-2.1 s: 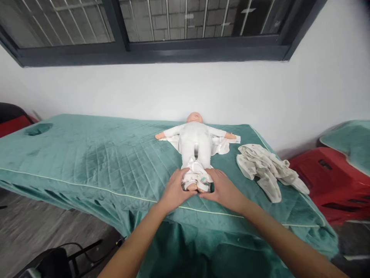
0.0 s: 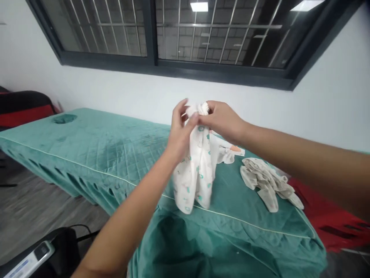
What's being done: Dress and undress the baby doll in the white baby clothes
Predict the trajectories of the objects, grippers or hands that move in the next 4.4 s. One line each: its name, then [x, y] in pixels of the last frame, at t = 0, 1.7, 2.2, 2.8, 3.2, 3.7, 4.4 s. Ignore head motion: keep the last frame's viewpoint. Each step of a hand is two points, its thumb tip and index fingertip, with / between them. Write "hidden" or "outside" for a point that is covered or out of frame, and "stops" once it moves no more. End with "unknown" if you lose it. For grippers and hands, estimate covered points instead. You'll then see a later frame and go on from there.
baby doll with white body: [213, 144] [165, 136] [156, 135] stops
white baby pants with teal print: [195, 161] [178, 169] [178, 169] [178, 168] [182, 165] [209, 179] [206, 185]
plain white baby top: [225, 154] [225, 154] [225, 154] [205, 155] [202, 155] [204, 158] [226, 173]
right hand: [190, 121]/[195, 120] [167, 123]/[169, 126] [180, 125]/[181, 132] [206, 149]/[210, 152] [204, 160]/[204, 157] [208, 158]/[208, 161] [214, 198]/[211, 179]

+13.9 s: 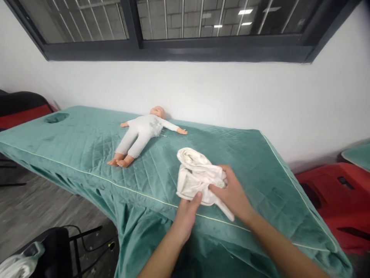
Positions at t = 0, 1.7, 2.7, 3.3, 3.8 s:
cream patterned baby wrap top: [197, 178] [210, 184] [208, 187] [203, 173] [201, 184]
cream patterned baby pants: [215, 185] [265, 159] [266, 162] stops
left hand: [200, 199]/[200, 191] [203, 169]/[210, 168] [205, 175]/[208, 171] [172, 167]/[180, 166] [193, 161]/[199, 157]
right hand: [215, 184]/[217, 169] [271, 187]/[273, 185] unknown

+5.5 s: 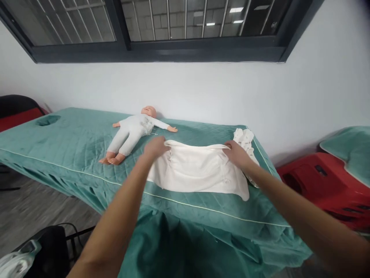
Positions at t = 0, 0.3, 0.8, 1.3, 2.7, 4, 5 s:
cream patterned baby wrap top: [198, 168] [193, 170] [191, 171] [191, 165] [194, 151] stops
left hand: [169, 147]/[168, 143] [187, 160]/[187, 158] [180, 158]/[179, 157] [183, 154]/[181, 143] [186, 146]/[179, 140] [174, 172]/[179, 165] [160, 161]/[161, 157]
right hand: [222, 151]/[221, 148] [195, 164]/[195, 157] [198, 158]/[202, 161] [197, 154]/[207, 146] [192, 148]/[197, 142] [212, 172]/[208, 169] [180, 141]/[180, 136]

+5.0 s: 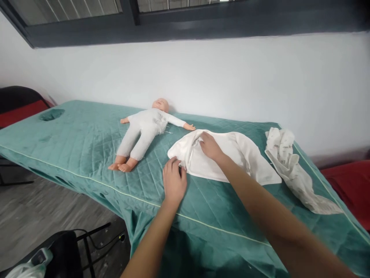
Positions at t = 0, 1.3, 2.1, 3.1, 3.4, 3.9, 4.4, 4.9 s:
left hand: [181, 168]/[182, 163] [176, 161]/[170, 156] [172, 156]/[171, 151] [171, 159]/[174, 154] [171, 159]/[175, 154] [175, 155]/[176, 150] [192, 161]/[193, 154] [188, 146]/[182, 137]
right hand: [202, 142]/[201, 135] [190, 166]/[192, 153] unknown

